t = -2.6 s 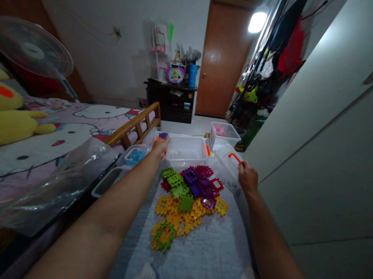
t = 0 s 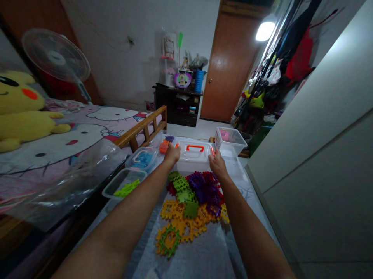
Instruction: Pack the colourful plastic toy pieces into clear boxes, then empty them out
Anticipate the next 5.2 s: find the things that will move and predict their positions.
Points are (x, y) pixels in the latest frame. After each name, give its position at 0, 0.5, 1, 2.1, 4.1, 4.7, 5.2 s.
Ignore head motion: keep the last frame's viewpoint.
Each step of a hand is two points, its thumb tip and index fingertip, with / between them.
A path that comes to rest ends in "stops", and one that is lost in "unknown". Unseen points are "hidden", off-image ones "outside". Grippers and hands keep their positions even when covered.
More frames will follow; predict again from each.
clear storage box with orange latches: (194, 162) (196, 158) (202, 147) (207, 140) (207, 143) stops
clear lid with orange handle: (195, 150) (197, 147) (203, 137) (208, 132) stops
clear clamshell container: (164, 144) (164, 144) (164, 144) (164, 144) hidden (193, 163) (193, 166)
orange and purple toy pieces: (166, 143) (166, 143) (166, 143) (166, 143) hidden (191, 165) (191, 167)
left hand: (180, 148)/(176, 144) (180, 149)/(175, 144) (187, 150)/(183, 146) (201, 142)/(199, 140) unknown
right hand: (211, 156)/(210, 151) (209, 155)/(212, 155) (202, 145)/(206, 148) (205, 144)/(208, 145) (207, 165)/(208, 162) (207, 163)/(210, 159) (212, 170)/(217, 167)

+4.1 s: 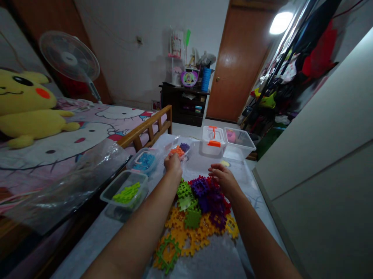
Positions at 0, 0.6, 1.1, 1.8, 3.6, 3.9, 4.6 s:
clear clamshell container: hidden (196, 167) (197, 171) (210, 181) (200, 170) (201, 170) (203, 172)
orange and purple toy pieces: hidden (194, 172) (193, 177) (198, 191) stops
right hand: (211, 170)/(212, 167) (212, 167)/(216, 163) (216, 176)/(223, 172) (228, 179)/(230, 177) (222, 173)/(220, 173) (225, 172)/(224, 175) (225, 174)/(221, 179)

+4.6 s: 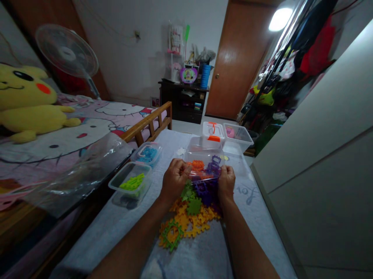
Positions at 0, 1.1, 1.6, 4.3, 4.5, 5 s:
clear clamshell container: (203, 163) (205, 164) (206, 163) (192, 136) (192, 135) (190, 138)
left hand: (189, 166)/(187, 173) (194, 172)/(185, 182) (193, 172)/(187, 179) (197, 136)/(196, 140) (198, 138)/(196, 142) (203, 167)/(203, 165)
right hand: (224, 165)/(220, 170) (227, 165)/(224, 173) (228, 163)/(225, 172) (216, 163)/(216, 160) (217, 163)/(216, 160) (213, 168)/(210, 167)

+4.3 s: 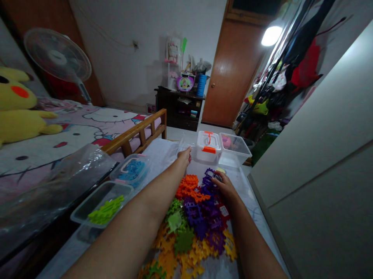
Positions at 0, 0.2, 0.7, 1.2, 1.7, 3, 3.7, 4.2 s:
clear clamshell container: (186, 146) (186, 146) (180, 155) stops
small clear food container: (132, 172) (132, 172) (132, 172) (132, 172) (138, 167) (190, 197) stops
small clear food container lid: (132, 168) (132, 168) (132, 168) (132, 168) (138, 164) (190, 193) stops
blue toy pieces: (133, 170) (133, 170) (133, 170) (133, 170) (140, 167) (190, 194) stops
left hand: (191, 147)/(190, 151) (193, 149)/(190, 154) (196, 188)/(196, 185) (139, 191)/(140, 181) (147, 177)/(139, 158) (172, 186)/(175, 185) (168, 187)/(175, 183) (182, 213)/(173, 177)
right hand: (212, 178)/(212, 174) (213, 177)/(212, 174) (208, 185)/(205, 182) (211, 190)/(210, 185) (210, 191)/(208, 185) (209, 182)/(205, 185) (212, 183)/(207, 187) (208, 190)/(203, 192)

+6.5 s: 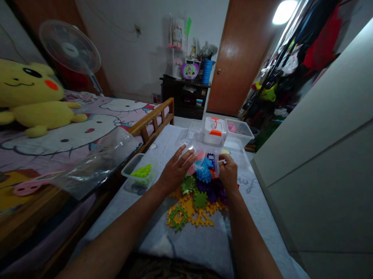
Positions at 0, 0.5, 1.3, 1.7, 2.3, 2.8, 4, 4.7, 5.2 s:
small clear food container: (194, 156) (188, 156) (188, 162) (186, 160) (189, 161) (188, 161) (192, 151) (191, 146) (177, 137)
small clear food container lid: (213, 163) (213, 158) (189, 159) (186, 158) (189, 159) (188, 159) (192, 148) (191, 143) (177, 134)
left hand: (185, 166)/(198, 156) (189, 169)/(177, 147) (193, 176)/(182, 151) (185, 166)/(183, 151) (182, 163)/(179, 151) (180, 164)/(180, 153) (186, 156)/(183, 148) (184, 150)/(178, 146) (177, 138)/(168, 140)
right hand: (221, 162)/(216, 159) (221, 158)/(213, 151) (199, 155)/(191, 155) (197, 160)/(189, 156) (201, 158)/(204, 150) (202, 159)/(202, 149) (204, 149)/(206, 140) (211, 147)/(213, 138) (222, 161)/(221, 158)

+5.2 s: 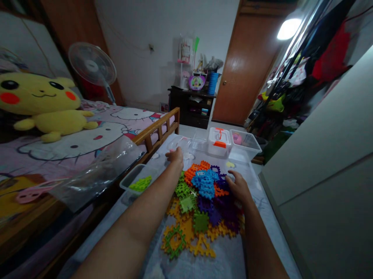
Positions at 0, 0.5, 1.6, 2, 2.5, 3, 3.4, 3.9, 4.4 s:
small clear food container: (180, 147) hidden (184, 141) (185, 140) stops
small clear food container lid: (180, 144) hidden (184, 138) (184, 137) stops
clear open plastic tub: (138, 182) (138, 182) (138, 182) (138, 182) (138, 182) (138, 182) (138, 182) (134, 179) (216, 182)
lime green toy pieces: (140, 184) (140, 184) (140, 184) (140, 184) (140, 184) (140, 184) (140, 184) (174, 183) (216, 182)
right hand: (226, 176)/(226, 172) (227, 178)/(226, 175) (215, 171)/(214, 165) (213, 173)/(211, 169) (213, 173)/(212, 169) (215, 172)/(212, 170) (220, 172)/(218, 166) (221, 180)/(218, 174) (222, 197)/(217, 167)

